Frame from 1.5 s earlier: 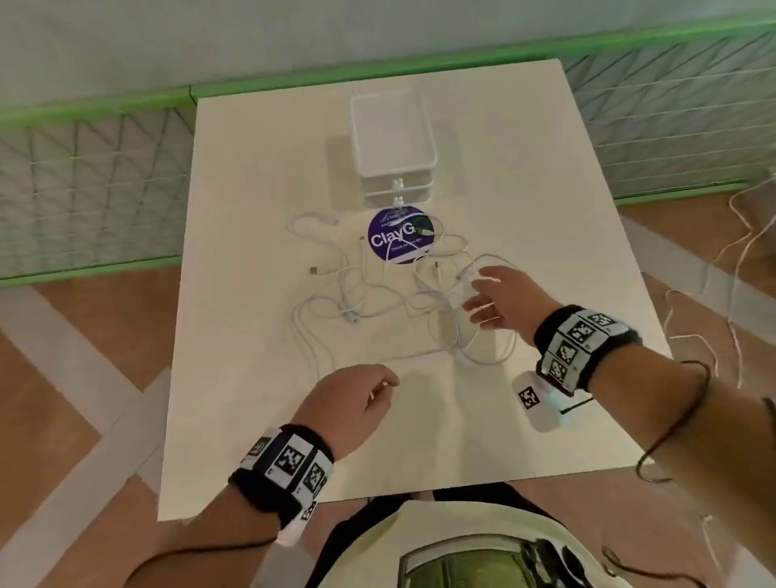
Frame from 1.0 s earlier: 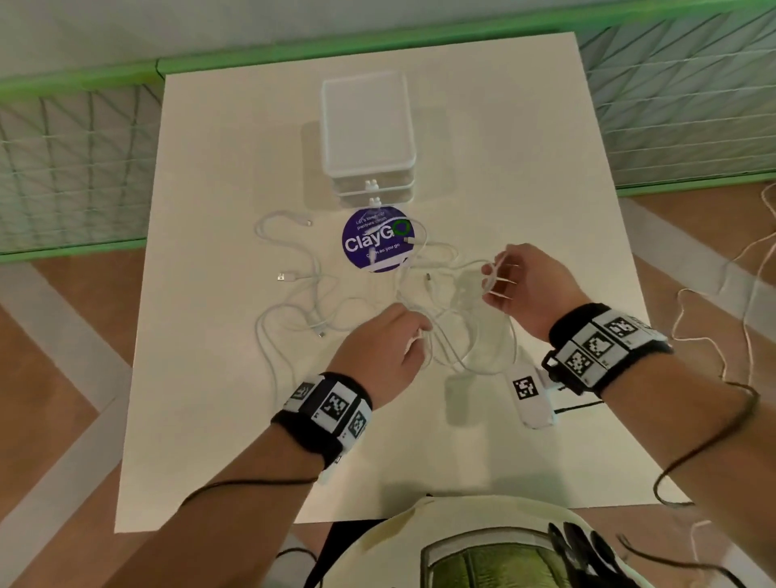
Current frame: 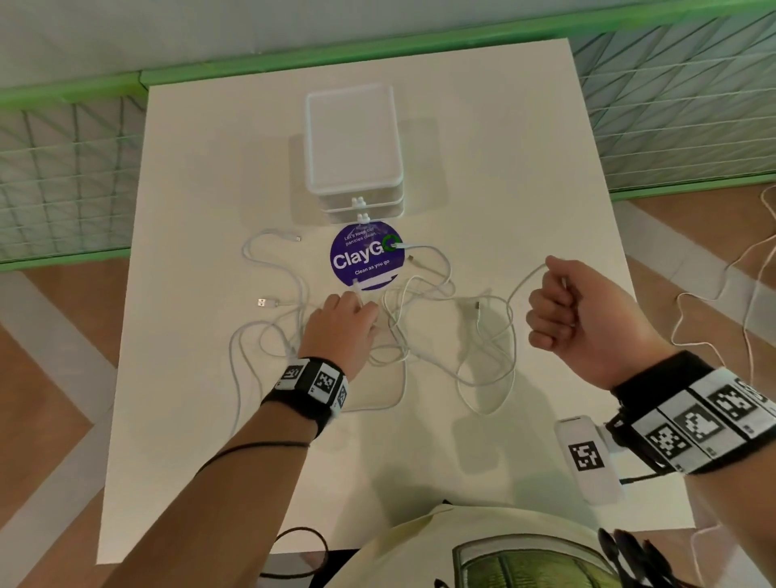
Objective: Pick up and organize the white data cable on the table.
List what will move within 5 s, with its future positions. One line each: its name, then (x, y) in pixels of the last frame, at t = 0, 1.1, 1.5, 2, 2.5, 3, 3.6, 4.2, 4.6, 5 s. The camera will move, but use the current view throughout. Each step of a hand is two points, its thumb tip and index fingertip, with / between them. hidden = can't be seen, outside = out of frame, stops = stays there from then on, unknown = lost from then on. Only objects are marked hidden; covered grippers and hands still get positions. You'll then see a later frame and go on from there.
white data cable bunch: (406, 321) (318, 457) (313, 431) (409, 327) (427, 300) (396, 331) (285, 513) (255, 496) (331, 395) (377, 357)
left hand: (373, 334)/(367, 323) (363, 333)/(391, 336) (303, 351)/(331, 357) (375, 346)/(387, 341) (405, 322)/(395, 303) (336, 360)/(359, 352) (225, 479)/(266, 486) (185, 324)/(202, 309) (246, 382)/(255, 365) (244, 358)/(251, 371)
right hand: (545, 264)/(581, 300) (374, 310)/(334, 375) (355, 336)/(385, 417) (609, 263)/(575, 290) (636, 214)/(666, 276) (729, 155)/(705, 233) (347, 343)/(325, 375) (388, 382)/(367, 410) (551, 239)/(597, 324) (541, 209)/(551, 295)

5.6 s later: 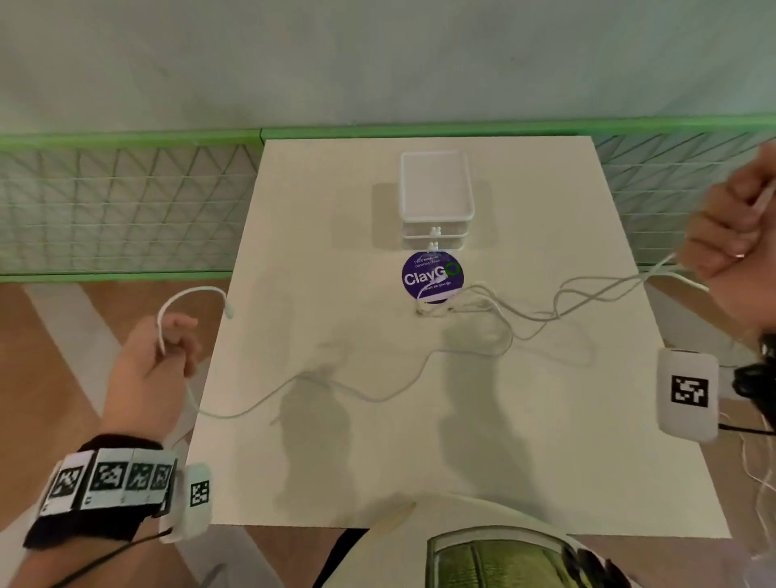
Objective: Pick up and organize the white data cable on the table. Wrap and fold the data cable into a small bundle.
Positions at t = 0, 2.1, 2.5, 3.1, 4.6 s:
white data cable bunch: (497, 313) hidden hidden (395, 324) (424, 320)

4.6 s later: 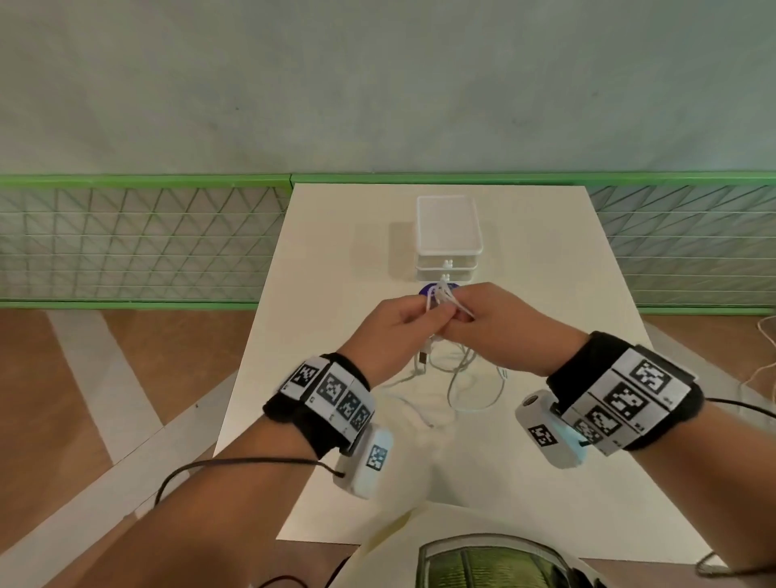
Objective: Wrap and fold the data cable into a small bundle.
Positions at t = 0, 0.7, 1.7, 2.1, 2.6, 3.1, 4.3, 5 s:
white data cable bunch: (445, 330) (488, 333) (454, 347) (464, 322) (451, 342) (439, 344) (449, 383) (434, 362)
left hand: (443, 301)/(461, 318) (378, 347)/(371, 366) (441, 340)/(452, 324) (395, 345)/(404, 290) (437, 354)/(443, 341) (438, 298)/(425, 339) (453, 299)/(442, 328) (437, 293)/(438, 326)
right hand: (431, 319)/(450, 336) (481, 316)/(527, 318) (468, 285)/(483, 318) (488, 284)/(495, 319) (454, 317)/(441, 341) (456, 326)/(437, 347) (447, 350)/(455, 370) (482, 250)/(486, 296)

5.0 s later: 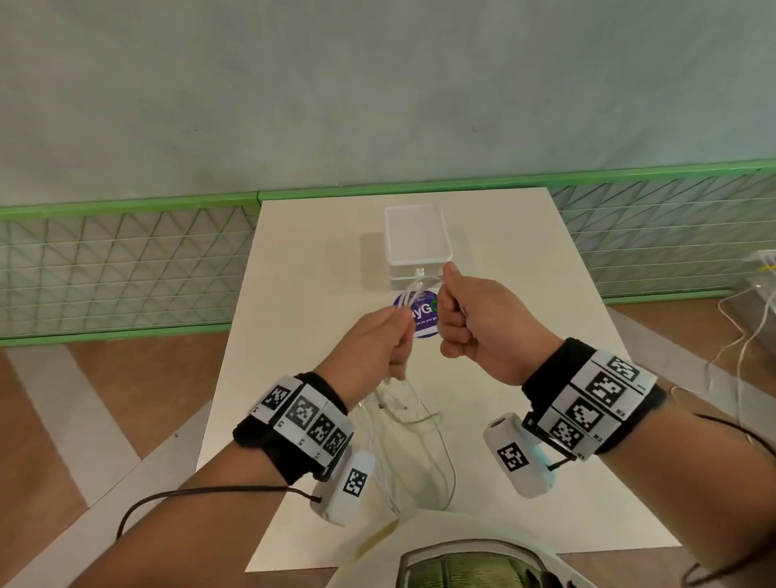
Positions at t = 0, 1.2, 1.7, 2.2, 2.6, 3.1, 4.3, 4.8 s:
white data cable bunch: (406, 376) (456, 326) (429, 332) (469, 323) (445, 349) (443, 345) (470, 301) (461, 337)
left hand: (405, 306)/(408, 339) (376, 358)/(348, 380) (359, 279)/(333, 308) (342, 281)/(329, 296) (415, 362)/(424, 351) (394, 330)/(373, 336) (441, 367)/(428, 393) (397, 309)/(344, 341)
right hand: (444, 261)/(451, 306) (531, 199)/(552, 240) (450, 398)/(503, 384) (437, 328)/(475, 374) (417, 357)/(451, 389) (409, 355)/(430, 394) (462, 252)/(461, 285) (425, 361)/(480, 354)

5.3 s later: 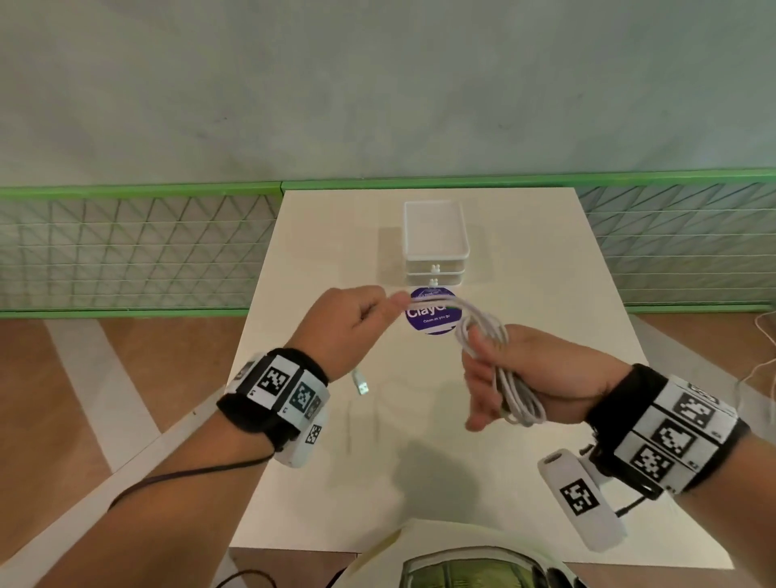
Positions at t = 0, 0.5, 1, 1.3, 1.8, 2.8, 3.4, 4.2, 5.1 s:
white data cable bunch: (497, 358) (463, 319) (474, 305) (491, 281) (415, 355) (439, 317) (448, 300) (421, 281) (355, 374)
left hand: (404, 295)/(362, 327) (439, 337)/(428, 364) (436, 345)/(438, 355) (434, 346)/(442, 373) (419, 380)/(425, 383) (397, 306)/(398, 332) (414, 335)/(425, 335) (397, 369)/(403, 360) (337, 321)/(377, 362)
right hand: (464, 328)/(487, 374) (454, 268)/(444, 319) (455, 267)/(450, 286) (462, 250)/(477, 290) (401, 438)/(402, 372) (403, 313)/(407, 327) (419, 281)/(414, 299) (377, 298)/(406, 311) (346, 427)/(350, 378)

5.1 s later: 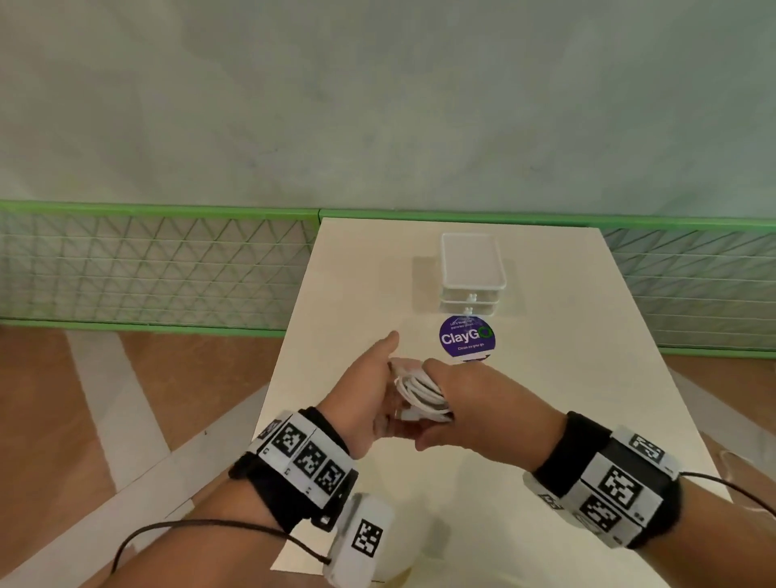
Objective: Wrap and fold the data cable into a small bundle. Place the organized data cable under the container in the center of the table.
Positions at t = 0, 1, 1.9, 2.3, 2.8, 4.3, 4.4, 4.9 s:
white data cable bunch: (421, 392) (442, 469) (526, 407) (595, 398) (567, 375) (462, 316) (462, 316) (470, 320)
clear plastic drawer: (468, 308) (468, 308) (468, 308) (468, 308) (473, 315) (472, 330) stops
left hand: (405, 340)/(439, 382) (436, 482)/(429, 475) (504, 410)/(521, 383) (470, 317)/(460, 327) (475, 319)/(466, 336) (466, 346)/(456, 334) (467, 349)/(463, 313) (479, 349)/(472, 315)
right hand: (413, 443)/(416, 395) (447, 474)/(451, 462) (531, 421)/(543, 421) (597, 423)/(614, 428) (570, 396)/(587, 393) (464, 324)/(471, 331) (465, 322)/(469, 327) (474, 336)/(482, 309)

